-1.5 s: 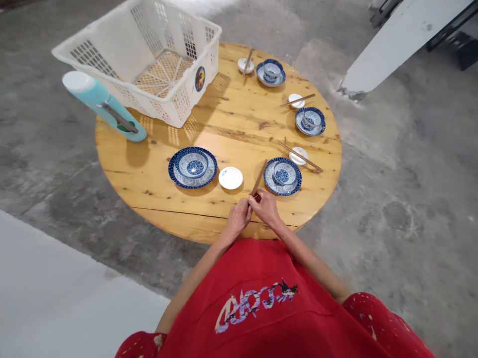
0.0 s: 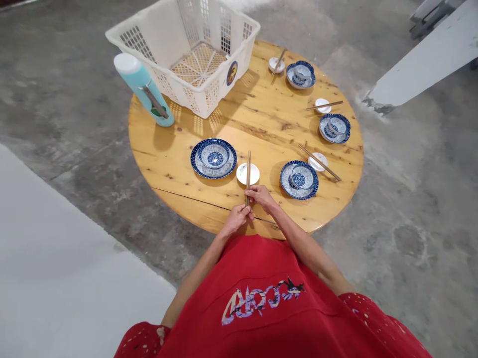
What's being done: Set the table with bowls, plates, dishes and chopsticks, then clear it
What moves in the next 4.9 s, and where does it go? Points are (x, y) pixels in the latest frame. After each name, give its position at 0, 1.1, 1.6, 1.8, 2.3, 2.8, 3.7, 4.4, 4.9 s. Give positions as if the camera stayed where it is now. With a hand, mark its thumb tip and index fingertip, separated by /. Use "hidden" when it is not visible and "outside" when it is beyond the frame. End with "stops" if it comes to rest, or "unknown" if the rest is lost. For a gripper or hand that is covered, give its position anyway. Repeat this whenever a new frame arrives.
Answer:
left hand: (252, 207)/(252, 213) (251, 202)/(252, 208) (251, 200)/(252, 207) (250, 199)/(251, 207) (244, 199)/(245, 209) (233, 203)/(235, 211) (246, 204)/(247, 210) stops
right hand: (244, 192)/(247, 196) (245, 191)/(249, 197) (244, 190)/(249, 195) (244, 188)/(248, 195) (251, 188)/(253, 198) (258, 194)/(259, 202) (247, 199)/(248, 205) stops

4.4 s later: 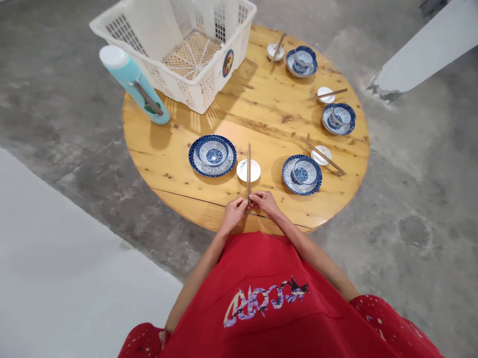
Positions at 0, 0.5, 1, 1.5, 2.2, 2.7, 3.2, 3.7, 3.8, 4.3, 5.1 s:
left hand: (249, 201)/(249, 209) (249, 201)/(249, 209) (248, 201)/(249, 208) (247, 201)/(248, 209) (247, 200)/(248, 208) (247, 200)/(247, 208) (232, 202)/(233, 212) (244, 216)/(243, 225) (242, 219)/(241, 228) (242, 235)/(241, 242) (346, 251)/(340, 252)
right hand: (248, 196)/(249, 200) (249, 196)/(249, 200) (249, 196)/(249, 200) (249, 196)/(249, 200) (248, 195)/(249, 200) (248, 194)/(249, 199) (261, 194)/(260, 201) (268, 227)/(265, 228) (267, 230)/(264, 229) (284, 235)/(278, 234) (364, 267)/(353, 264)

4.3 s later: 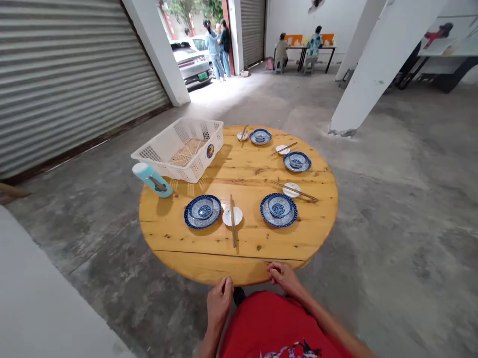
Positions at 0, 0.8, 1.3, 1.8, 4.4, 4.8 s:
pair of wooden chopsticks: (233, 221) (233, 221) (233, 221) (233, 221) (287, 190) (288, 186)
left hand: (230, 278)/(233, 289) (346, 278)/(343, 282) (369, 223)/(367, 227) (368, 200)/(366, 204) (305, 198)/(308, 202) (306, 186)/(306, 191)
right hand: (272, 271)/(268, 272) (382, 299)/(372, 299) unknown

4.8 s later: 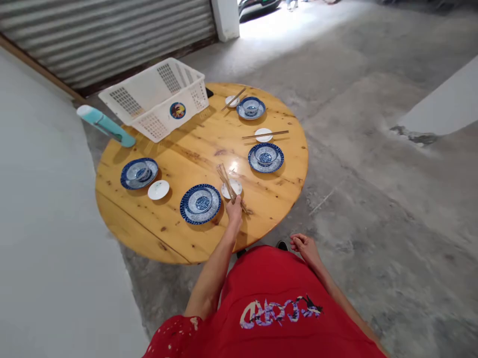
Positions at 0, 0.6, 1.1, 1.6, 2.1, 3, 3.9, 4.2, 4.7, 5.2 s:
pair of wooden chopsticks: (228, 185) (276, 193) (328, 189) (373, 156) (342, 125) (264, 136) (264, 127) (286, 97) (289, 80) (284, 75)
pair of wooden chopsticks: (235, 192) (279, 201) (337, 188) hidden hidden hidden hidden hidden hidden hidden
pair of wooden chopsticks: (266, 134) (266, 134) (266, 134) (266, 134) (266, 134) (266, 134) (271, 125) hidden hidden hidden
left hand: (241, 194)/(241, 200) (292, 204)/(290, 209) (350, 205)/(343, 213) (375, 175)/(366, 183) (351, 136)/(349, 145) (277, 130)/(282, 133) (280, 115)/(281, 122) (303, 88)/(305, 98) (304, 69)/(307, 79) (298, 63)/(300, 73)
right hand: (294, 238)/(290, 239) (325, 229)/(319, 231) (360, 202)/(347, 199) (367, 155)/(359, 162) (340, 120)/(336, 131) (341, 105)/(337, 114) (319, 100)/(316, 108) (306, 83)/(301, 93) (295, 64)/(293, 75) (288, 61)/(287, 69)

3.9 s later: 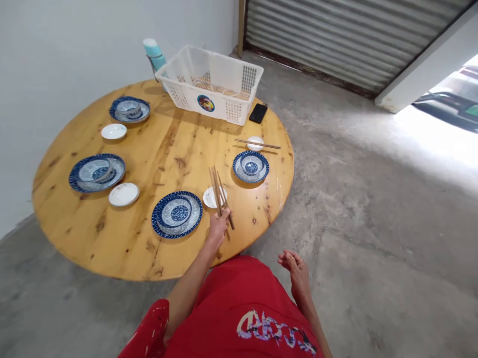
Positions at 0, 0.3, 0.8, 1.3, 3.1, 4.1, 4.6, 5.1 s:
pair of wooden chopsticks: (217, 195) (267, 201) (303, 192) (319, 180) (293, 126) (313, 96) (284, 108) (272, 112)
left hand: (233, 207)/(232, 213) (271, 221)/(269, 231) (309, 208)/(306, 220) (329, 194)/(324, 204) (307, 132)/(306, 141) unknown
right hand: (287, 252)/(284, 252) (287, 221)/(281, 220) (307, 191)/(300, 196) (323, 180)/(316, 183) unknown

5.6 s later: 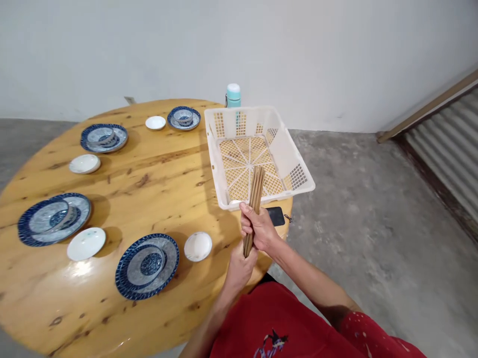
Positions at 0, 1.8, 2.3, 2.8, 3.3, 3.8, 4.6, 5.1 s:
pair of wooden chopsticks: (254, 209) hidden (275, 172) stops
left hand: (256, 248)/(252, 254) (221, 261)/(219, 258) (218, 262)/(217, 260) (219, 262)/(218, 260) (219, 262)/(218, 260) (216, 263)/(216, 262) (219, 267)/(219, 265) (223, 291)/(227, 288)

